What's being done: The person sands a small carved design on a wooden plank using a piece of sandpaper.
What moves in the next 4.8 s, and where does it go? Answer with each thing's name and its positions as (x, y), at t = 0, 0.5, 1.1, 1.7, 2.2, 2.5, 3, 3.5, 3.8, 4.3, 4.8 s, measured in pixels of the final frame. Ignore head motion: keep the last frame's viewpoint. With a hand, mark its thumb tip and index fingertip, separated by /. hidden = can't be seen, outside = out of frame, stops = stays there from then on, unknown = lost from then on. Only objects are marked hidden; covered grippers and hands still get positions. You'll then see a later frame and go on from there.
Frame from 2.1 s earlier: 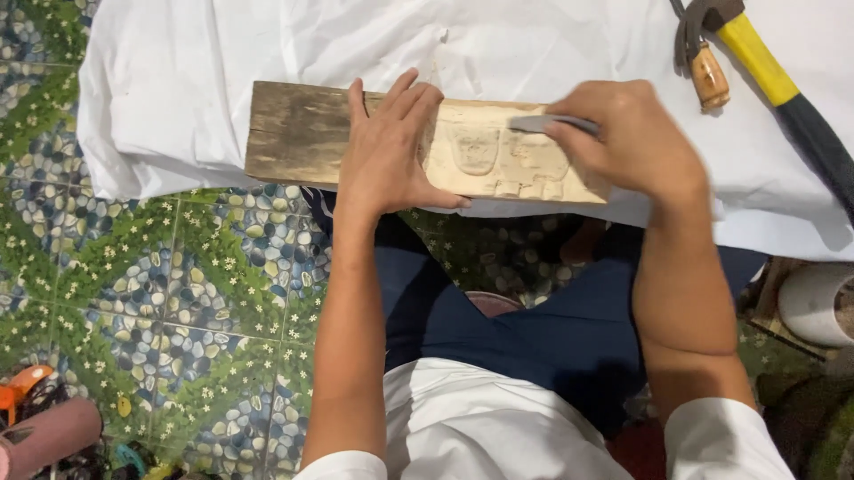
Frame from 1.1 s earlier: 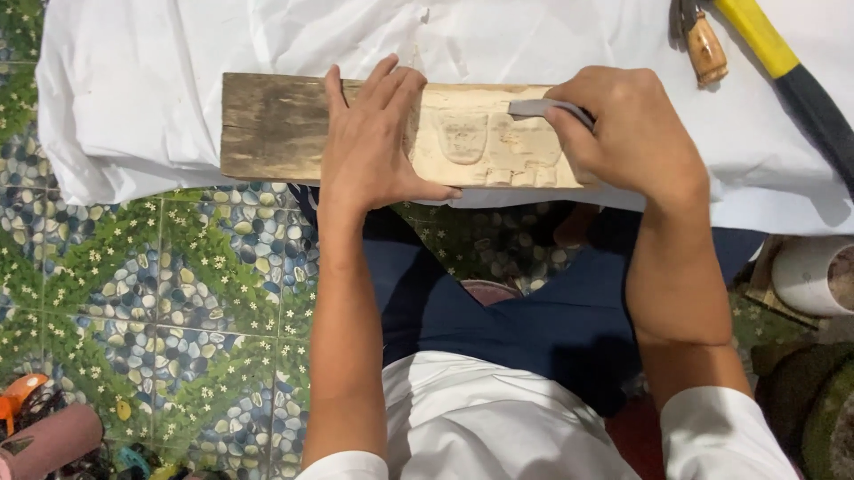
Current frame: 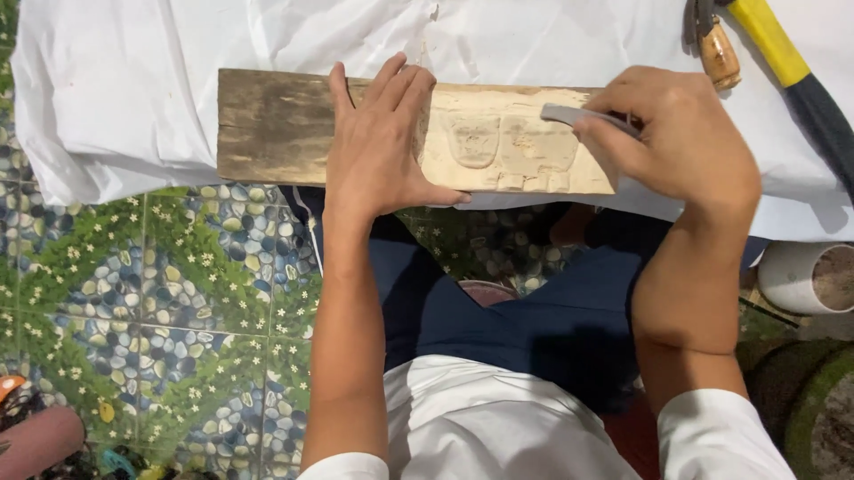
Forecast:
folded gray sandpaper: (582, 117) (555, 105) (556, 111) (573, 119) (550, 117) (554, 115) (571, 123) (566, 124) (556, 120) (563, 121) (533, 120)
right hand: (582, 124)/(586, 104) (574, 105)/(572, 89) (576, 107)/(572, 89) (587, 115)/(583, 94) (573, 116)/(567, 96) (575, 116)/(573, 97) (588, 124)/(586, 98) (584, 123)/(579, 99) (577, 120)/(572, 98) (576, 118)/(571, 97) (547, 123)/(543, 104)

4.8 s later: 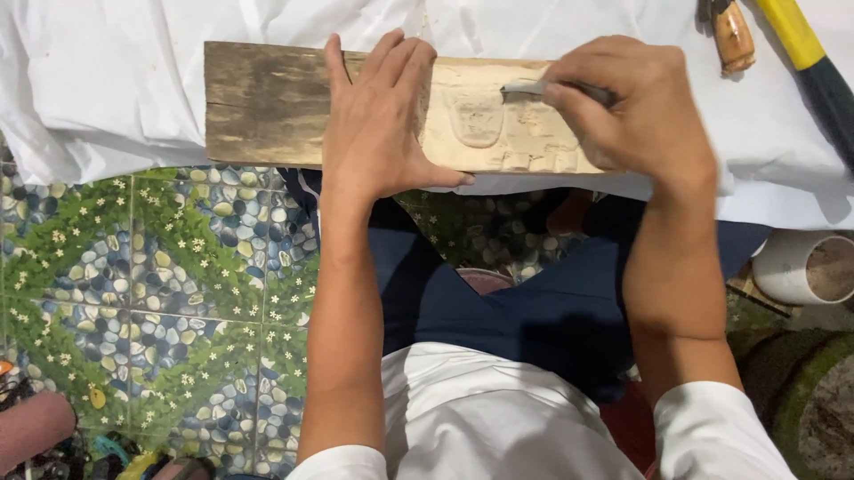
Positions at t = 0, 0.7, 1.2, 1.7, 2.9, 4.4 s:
folded gray sandpaper: (539, 91) (521, 85) (501, 84) (512, 85) (568, 87) (505, 73)
left hand: (458, 177)/(427, 46) (462, 176)/(426, 47) (466, 178)/(428, 48) (473, 178)/(427, 48) (474, 181)/(433, 53) (498, 147)/(414, 34)
right hand: (554, 94)/(551, 73) (533, 87)/(528, 68) (498, 94)/(499, 80) (504, 100)/(497, 87) (567, 97)/(561, 80) (502, 62)/(510, 52)

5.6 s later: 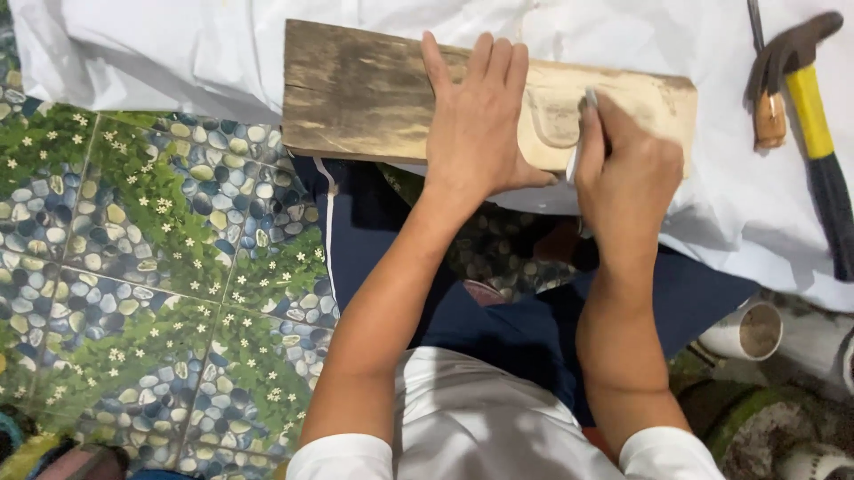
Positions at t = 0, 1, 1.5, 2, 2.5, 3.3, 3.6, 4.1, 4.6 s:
folded gray sandpaper: (584, 120) (588, 116) (579, 137) (710, 127) (651, 152) (601, 114) (594, 118) (606, 93) (603, 97)
left hand: (545, 171)/(511, 48) (545, 175)/(510, 48) (543, 173)/(508, 48) (550, 179)/(511, 46) (549, 185)/(515, 50) (551, 173)/(514, 43) (550, 167)/(510, 44) (554, 168)/(513, 36) (556, 161)/(522, 31)
right hand: (593, 113)/(598, 98) (593, 107)/(597, 97) (589, 121)/(596, 108) (718, 114)/(715, 104) (663, 146)/(669, 122) (602, 108)/(608, 100) (595, 109)/(603, 116) (602, 82)/(608, 105) (605, 88)/(614, 100)

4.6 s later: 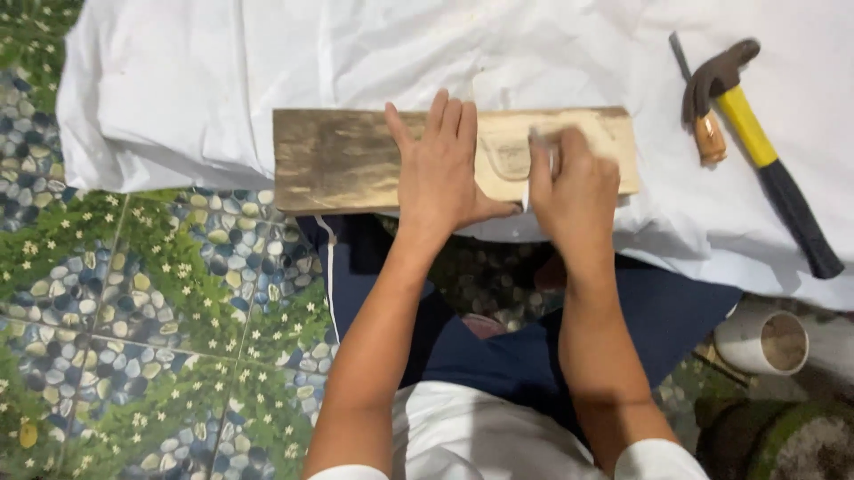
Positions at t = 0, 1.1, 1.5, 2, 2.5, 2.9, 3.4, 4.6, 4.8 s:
folded gray sandpaper: (538, 153) (532, 167) (532, 172) (535, 182) (539, 171) (539, 165) (536, 156) (545, 150) (543, 164)
right hand: (536, 146)/(548, 154) (528, 162)/(540, 164) (531, 166)/(541, 168) (532, 166)/(543, 173) (536, 160)/(546, 165) (538, 152)/(549, 161) (533, 151)/(545, 154) (541, 145)/(554, 154) (543, 153)/(552, 163)

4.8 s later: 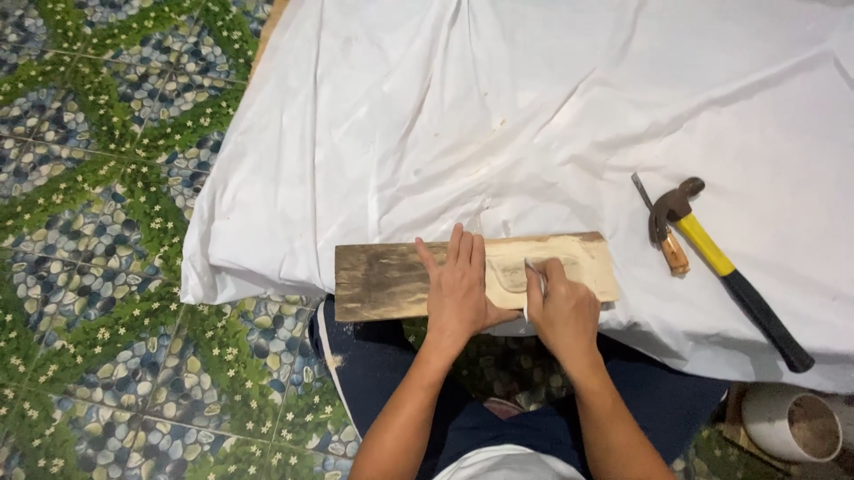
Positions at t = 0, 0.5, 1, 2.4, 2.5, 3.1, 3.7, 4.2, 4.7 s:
folded gray sandpaper: (534, 276) (535, 281) (534, 264) (530, 313) (547, 321) (601, 283) (560, 258) (566, 260) (542, 259)
right hand: (533, 268)/(542, 274) (528, 271)/(539, 275) (528, 256)/(539, 261) (526, 298)/(532, 306) (546, 304)/(554, 308) (594, 273)/(596, 273) (561, 259)/(561, 252) (565, 263)/(565, 256) (545, 258)/(540, 255)

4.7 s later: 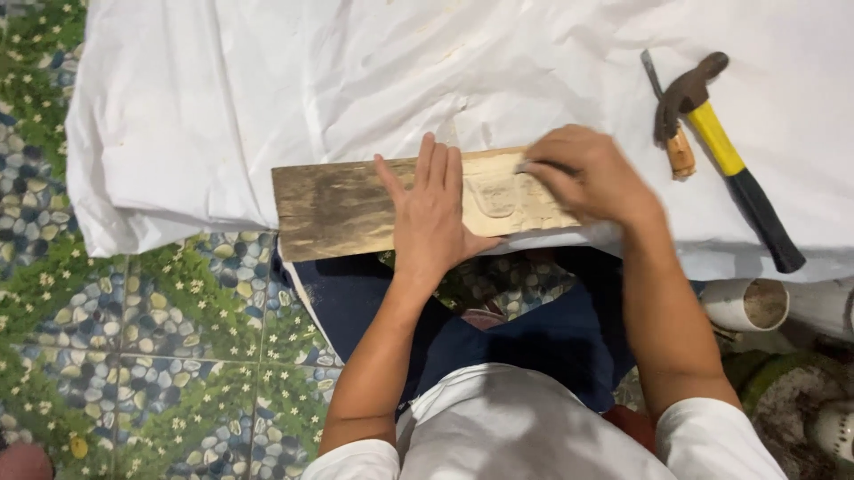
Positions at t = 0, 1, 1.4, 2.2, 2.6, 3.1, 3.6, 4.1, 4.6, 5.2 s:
folded gray sandpaper: (531, 167) (536, 169) (591, 180) (586, 194) (587, 216) (586, 221) (592, 252) (574, 241) (565, 246) (590, 273)
right hand: (535, 166)/(529, 162) (543, 172)/(541, 164) (588, 183)/(593, 172) (585, 196)/(591, 185) (584, 203)/(594, 195) (583, 214)/(591, 211) (591, 239)/(599, 233) (577, 241)/(580, 240) (563, 236)/(569, 236) (582, 267)/(578, 251)

